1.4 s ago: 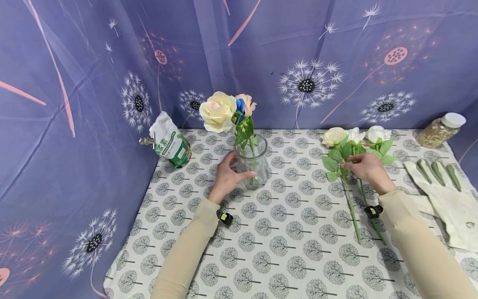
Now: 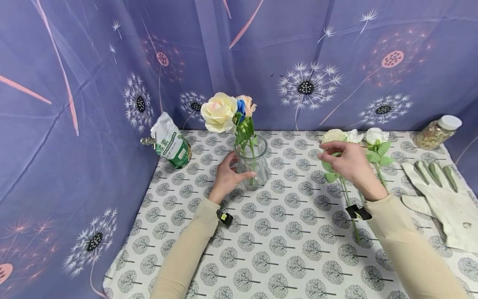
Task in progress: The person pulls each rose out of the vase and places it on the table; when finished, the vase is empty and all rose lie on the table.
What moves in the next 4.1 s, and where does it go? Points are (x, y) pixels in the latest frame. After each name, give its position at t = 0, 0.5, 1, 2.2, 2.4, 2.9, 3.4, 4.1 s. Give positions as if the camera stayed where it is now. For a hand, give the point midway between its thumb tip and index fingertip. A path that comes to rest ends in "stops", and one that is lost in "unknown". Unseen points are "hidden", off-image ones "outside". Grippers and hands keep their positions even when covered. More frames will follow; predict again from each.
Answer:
large cream rose with pink center: (219, 112) (219, 112) (219, 112) (209, 117) (205, 118) (202, 118) (202, 117) (210, 99)
right hand: (320, 152) (292, 149) (263, 152) (241, 142) (239, 143) (236, 142) (236, 141) (241, 132)

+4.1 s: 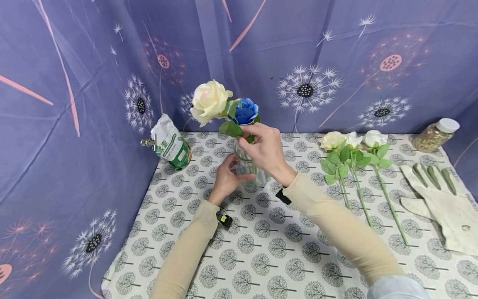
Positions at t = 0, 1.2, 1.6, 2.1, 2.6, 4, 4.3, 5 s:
large cream rose with pink center: (211, 101) (216, 93) (257, 53) (331, 9) (357, 9) (320, 113) (315, 123) (314, 136)
right hand: (241, 133) (244, 127) (259, 107) (291, 80) (318, 80) (324, 148) (325, 154) (324, 165)

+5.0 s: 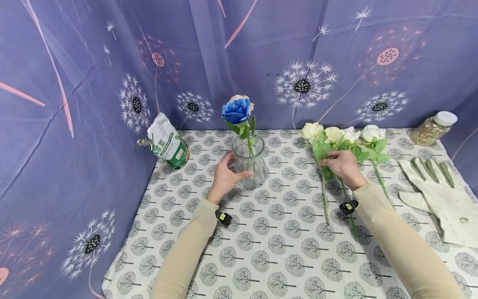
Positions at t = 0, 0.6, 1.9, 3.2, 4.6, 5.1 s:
blue rose: (236, 111) (236, 111) (236, 111) (238, 111) (227, 118) (231, 109)
right hand: (323, 161) (324, 162) (319, 151) (252, 136) (249, 129) (250, 126)

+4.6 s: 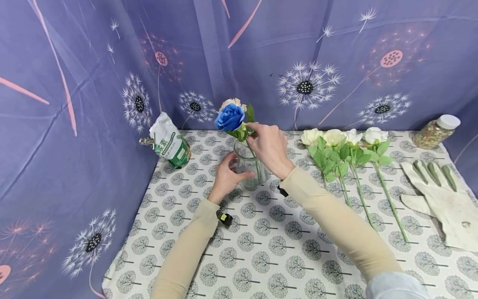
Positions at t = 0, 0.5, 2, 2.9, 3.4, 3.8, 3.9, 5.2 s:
blue rose: (230, 118) (234, 109) (304, 53) (329, 66) (308, 105) (300, 129) (299, 131) (296, 144)
right hand: (251, 130) (252, 127) (293, 86) (320, 102) (316, 131) (311, 150) (311, 153) (312, 161)

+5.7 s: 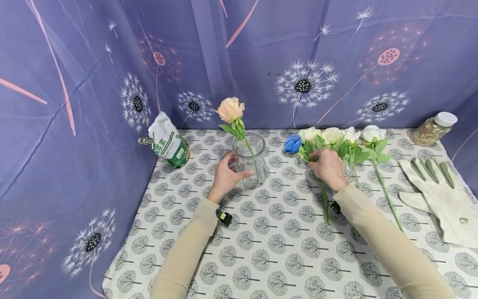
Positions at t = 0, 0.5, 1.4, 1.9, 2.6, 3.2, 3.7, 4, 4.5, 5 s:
right hand: (312, 161) (312, 163) (310, 160) (303, 153) (277, 141) (254, 136) (247, 133) stops

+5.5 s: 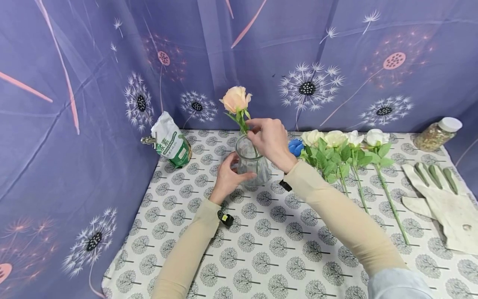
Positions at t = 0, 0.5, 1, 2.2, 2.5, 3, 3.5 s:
peach rose: (236, 100) (255, 79) (286, 47) (297, 92) (289, 116) (283, 136) (279, 146)
right hand: (251, 126) (261, 111) (282, 91) (304, 126) (297, 143) (289, 158) (286, 164)

